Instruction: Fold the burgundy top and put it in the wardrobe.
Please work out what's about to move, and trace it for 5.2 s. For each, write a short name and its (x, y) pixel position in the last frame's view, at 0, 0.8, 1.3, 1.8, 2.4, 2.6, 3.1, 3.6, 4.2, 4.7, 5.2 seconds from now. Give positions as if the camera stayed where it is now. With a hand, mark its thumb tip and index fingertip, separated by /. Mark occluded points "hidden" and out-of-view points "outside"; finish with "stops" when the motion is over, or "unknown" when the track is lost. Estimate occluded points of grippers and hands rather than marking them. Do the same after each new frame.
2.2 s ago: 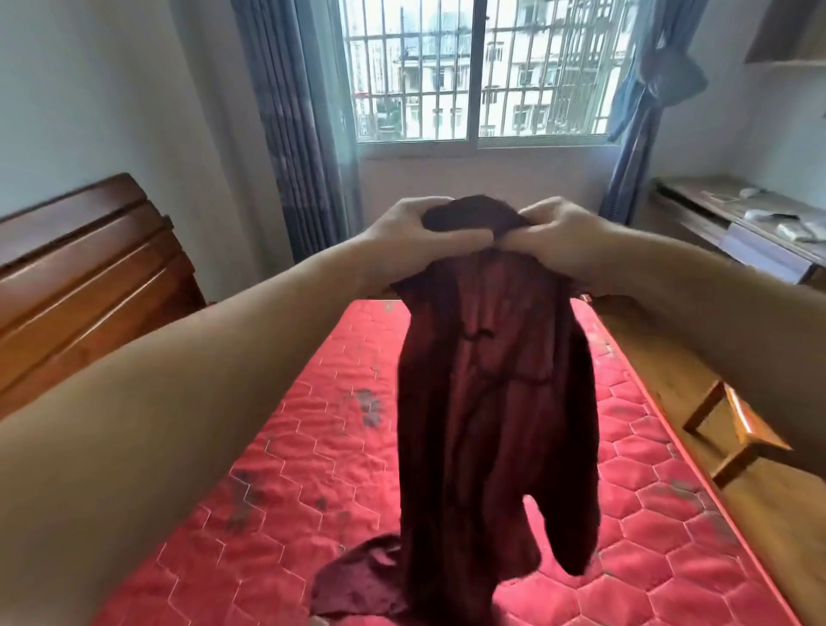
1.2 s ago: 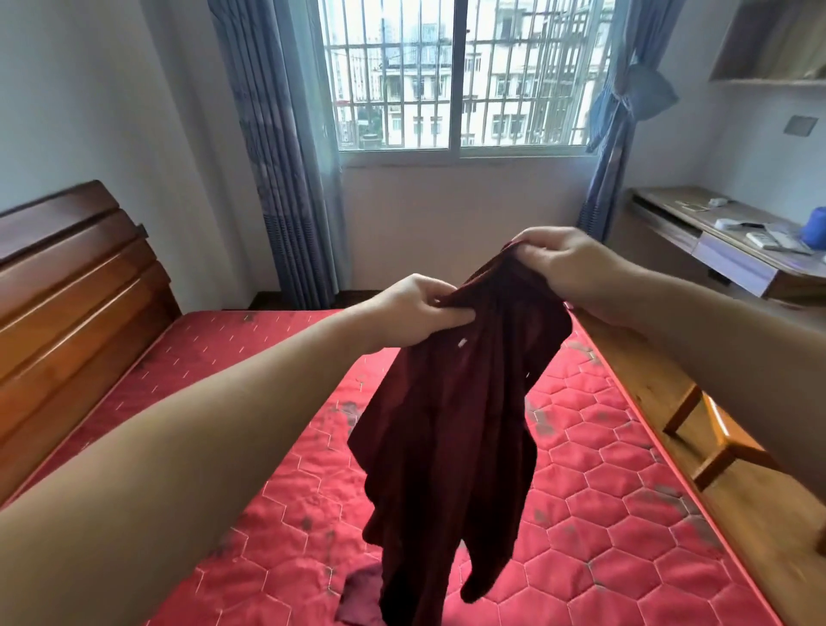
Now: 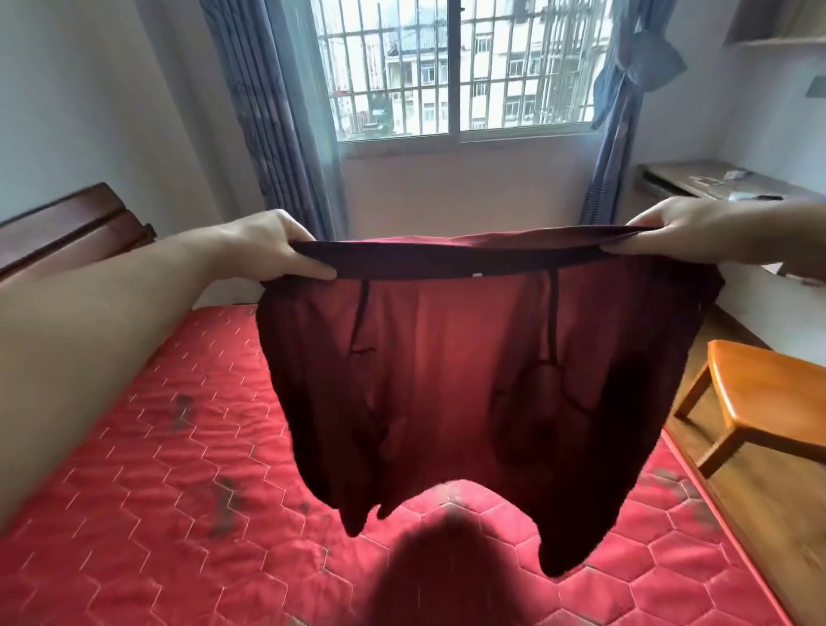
burgundy button-up shirt: (478, 368) (477, 444) (498, 456) (507, 467) (456, 445) (455, 432) (493, 421) (442, 345) (430, 319) (457, 536) (458, 553)
left hand: (334, 277)/(331, 275) (409, 266)/(405, 290) (495, 272)/(489, 276) (499, 330)/(527, 289) (416, 324)/(450, 311) (402, 308)/(420, 284) (403, 355)/(419, 341) (395, 222)/(398, 220) (392, 306)/(385, 309) outside outside
right hand: (598, 249)/(602, 266) (576, 284)/(584, 318) (490, 260)/(490, 299) (486, 260)/(493, 318) (532, 379)/(543, 373) (531, 313)/(538, 306) (575, 348)/(568, 350) (485, 220)/(482, 219) (487, 300)/(491, 313) outside outside

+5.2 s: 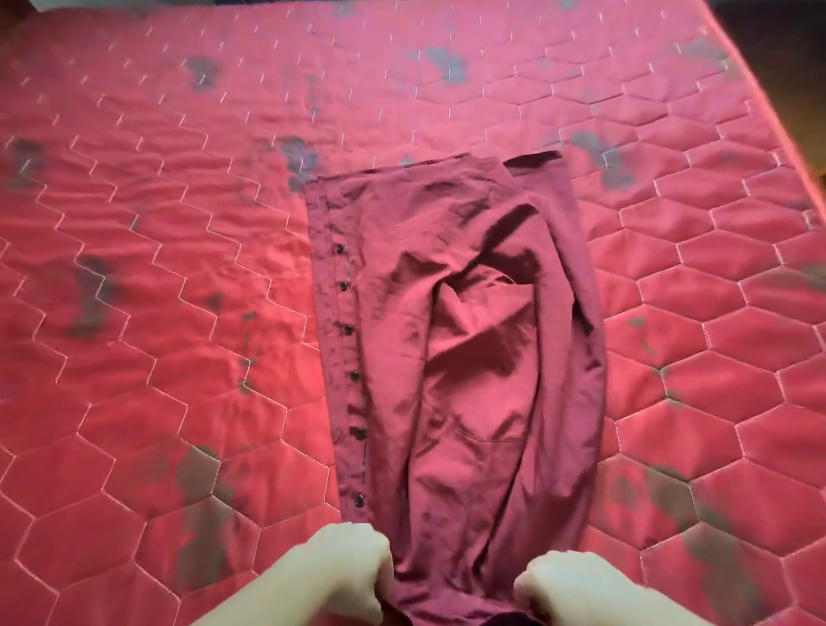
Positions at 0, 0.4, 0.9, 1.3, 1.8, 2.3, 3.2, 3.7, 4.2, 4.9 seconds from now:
burgundy button-up shirt: (458, 374) (451, 324) (450, 296) (451, 278) (452, 271) (450, 265) (445, 281) (451, 278) (477, 288) (454, 262)
left hand: (371, 605)/(382, 592) (390, 424)/(387, 429) (400, 338)/(404, 341) (391, 290)/(395, 288) (363, 262)/(354, 251) (373, 358)/(371, 328) (384, 431)/(399, 383) (434, 390)/(449, 386) (420, 322)/(399, 329) (367, 287)/(365, 280)
right hand: (535, 598)/(527, 584) (497, 437)/(515, 447) (497, 328)/(504, 334) (499, 266)/(493, 273) (469, 237)/(478, 234) (442, 356)/(437, 327) (611, 401)/(590, 382) (594, 385)/(587, 393) (611, 325)/(625, 319) (517, 264)/(553, 265)

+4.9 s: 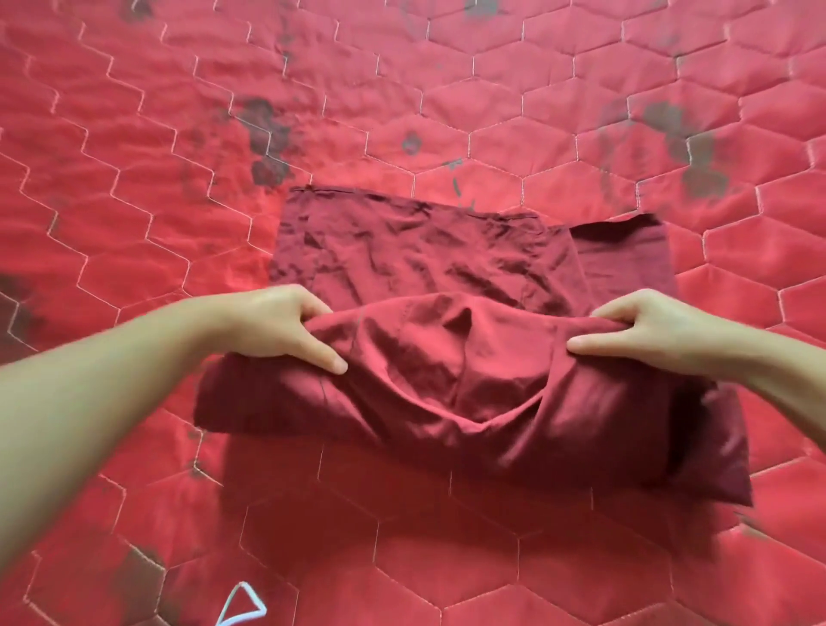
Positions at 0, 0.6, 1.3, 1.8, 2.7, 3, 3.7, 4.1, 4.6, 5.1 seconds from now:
burgundy button-up shirt: (471, 342) (465, 280) (446, 285) (442, 291) (432, 288) (425, 289) (411, 302) (387, 336) (497, 313) (507, 326)
left hand: (344, 375)/(343, 363) (365, 297)/(350, 252) (352, 319)/(343, 274) (356, 326)/(344, 284) (298, 316)/(281, 275) (274, 312)/(234, 297) (252, 327)/(253, 332) (239, 345)/(236, 341) (483, 256)/(479, 225) (428, 322)/(380, 307)
right hand: (562, 348)/(616, 359) (510, 302)/(524, 255) (455, 211)/(465, 166) (449, 210)/(466, 221) (365, 253)/(375, 211) (320, 303)/(337, 255) (289, 349)/(284, 343) (261, 407)/(242, 388) (543, 355)/(524, 343) (596, 325)/(600, 339)

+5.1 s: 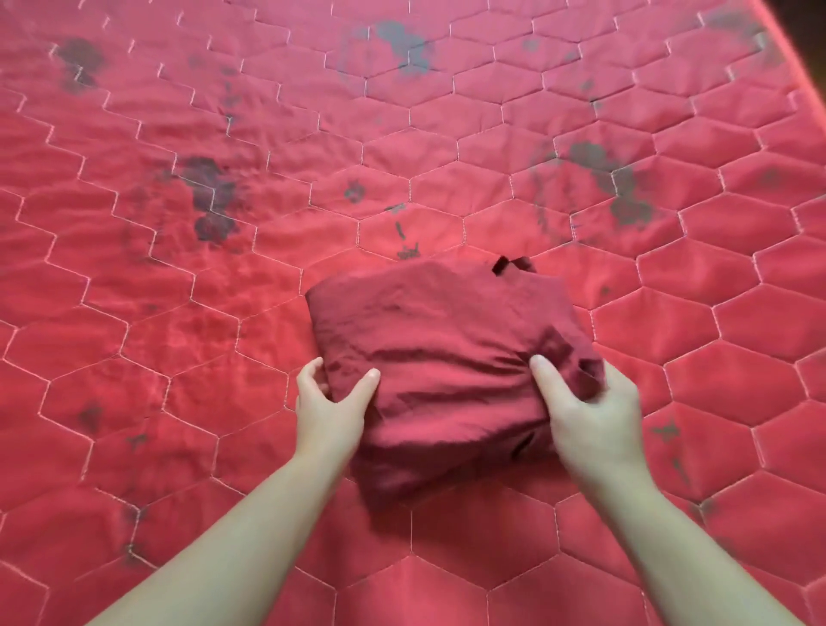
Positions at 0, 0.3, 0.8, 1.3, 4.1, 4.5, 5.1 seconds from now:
burgundy button-up shirt: (452, 368) (484, 384) (467, 368) (490, 366) (566, 458) (515, 456) (507, 430)
left hand: (376, 369)/(328, 356) (404, 368)/(391, 371) (387, 340)/(374, 382) (377, 334)/(380, 379) unknown
right hand: (535, 361)/(538, 375) (575, 414)/(573, 429) (519, 273)/(528, 270) (523, 280)/(547, 282) (573, 451)/(545, 452) (526, 389)/(510, 407) (505, 460)/(523, 391)

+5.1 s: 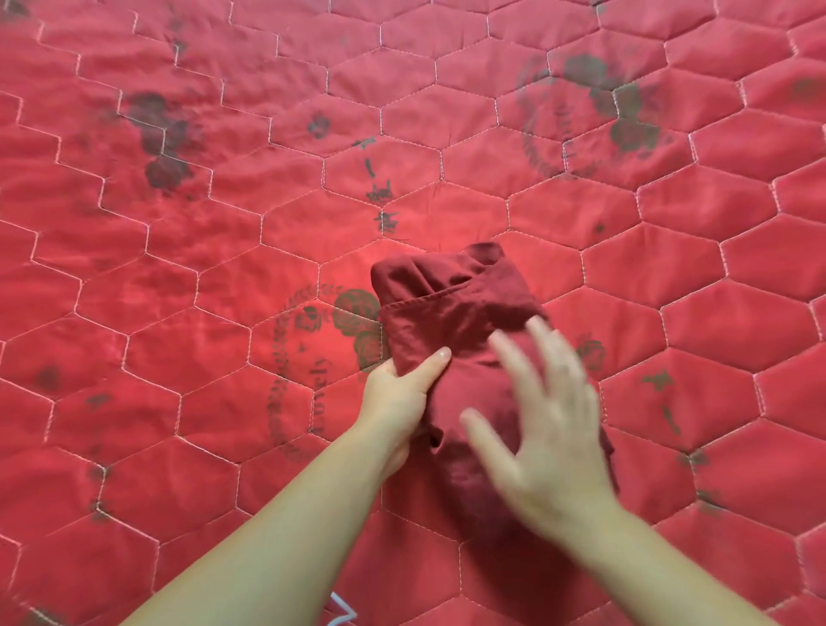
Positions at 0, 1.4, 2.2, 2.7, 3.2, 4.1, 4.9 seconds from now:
burgundy button-up shirt: (480, 381) (524, 441) (512, 436) (484, 411) (494, 414) (470, 399) (480, 433)
left hand: (451, 352)/(449, 355) (502, 467)/(508, 408) (488, 436)/(486, 414) (419, 428)/(422, 369) (435, 463)/(480, 360) (467, 400)/(434, 326) (477, 444)/(463, 433)
right hand: (473, 412)/(496, 338) (552, 445)/(533, 402) (545, 451)/(538, 413) (540, 464)/(527, 432) (554, 487)/(543, 465) (482, 398)/(497, 336) (513, 398)/(507, 417)

